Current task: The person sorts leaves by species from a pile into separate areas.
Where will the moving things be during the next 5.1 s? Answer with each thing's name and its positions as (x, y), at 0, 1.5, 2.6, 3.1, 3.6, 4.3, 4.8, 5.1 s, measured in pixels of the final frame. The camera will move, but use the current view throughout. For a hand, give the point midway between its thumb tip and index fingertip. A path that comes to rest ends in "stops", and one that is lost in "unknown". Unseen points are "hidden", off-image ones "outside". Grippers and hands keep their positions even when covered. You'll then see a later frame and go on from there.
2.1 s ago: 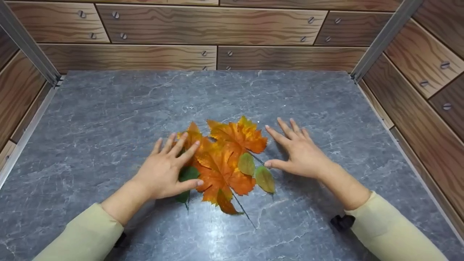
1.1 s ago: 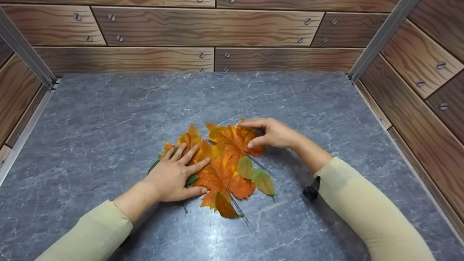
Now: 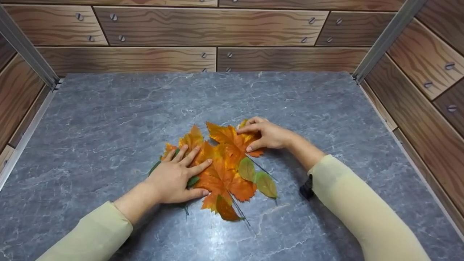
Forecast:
orange maple leaf: (235, 141) (246, 135) (299, 95) (303, 97) (297, 100) stops
right hand: (247, 144) (261, 131) (317, 99) (320, 103) (314, 106) (313, 105) (317, 105) (326, 104)

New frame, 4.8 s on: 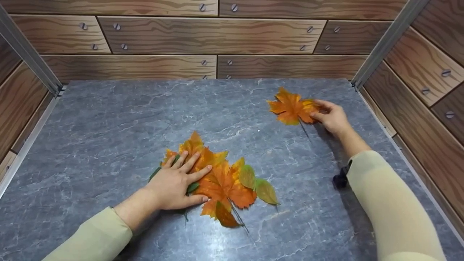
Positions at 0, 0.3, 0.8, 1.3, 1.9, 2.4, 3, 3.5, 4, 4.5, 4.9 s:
orange maple leaf: (225, 186) (225, 186) (225, 186) (225, 186) (225, 186) (224, 186) (224, 185) (226, 184) (228, 180) (231, 172) (235, 175)
right hand: (316, 112) (325, 111) (296, 114) (246, 151) (238, 171) (238, 177) (239, 178) (242, 181) (247, 178) (253, 174) (257, 170)

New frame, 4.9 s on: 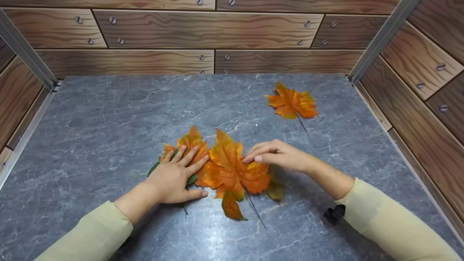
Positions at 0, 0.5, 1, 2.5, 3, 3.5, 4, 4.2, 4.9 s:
orange maple leaf: (234, 168) (239, 149) (247, 106) (250, 102) (249, 103) stops
right hand: (256, 163) (260, 149) (267, 114) (264, 104) (263, 104) (268, 105) (259, 132) (260, 134) (263, 131)

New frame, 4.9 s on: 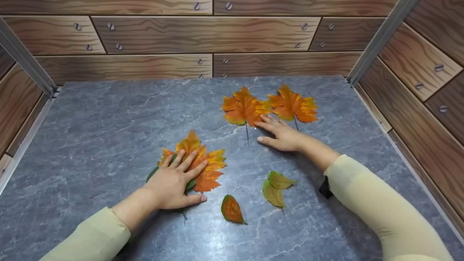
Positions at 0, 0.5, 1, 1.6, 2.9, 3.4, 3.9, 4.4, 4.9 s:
orange maple leaf: (196, 162) (196, 162) (196, 162) (196, 164) (195, 168) (196, 143) (194, 112) (200, 107) (196, 111)
left hand: (215, 181) (215, 177) (194, 150) (196, 149) (200, 156) (200, 137) (201, 104) (206, 100) (203, 105)

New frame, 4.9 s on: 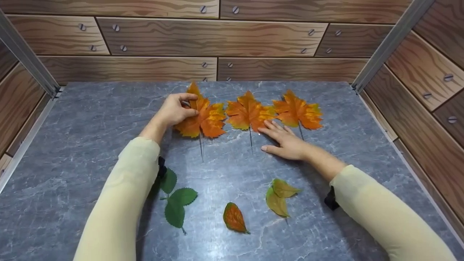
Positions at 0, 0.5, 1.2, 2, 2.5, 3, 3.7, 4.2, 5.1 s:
small green leaf: (152, 187) (152, 187) (152, 187) (152, 187) (152, 187) (152, 187) (151, 183) (151, 182) (129, 152)
left hand: (207, 109) (207, 108) (206, 105) (199, 103) (182, 133) (166, 178) (168, 178) (167, 179) (146, 147)

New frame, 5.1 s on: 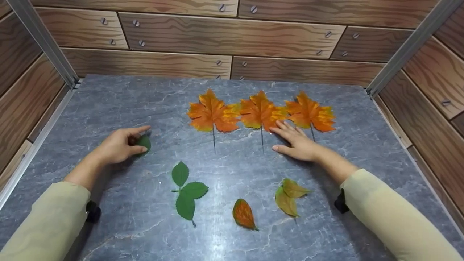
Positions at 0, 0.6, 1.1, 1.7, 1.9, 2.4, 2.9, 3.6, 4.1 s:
left hand: (159, 141) (156, 140) (158, 159) stops

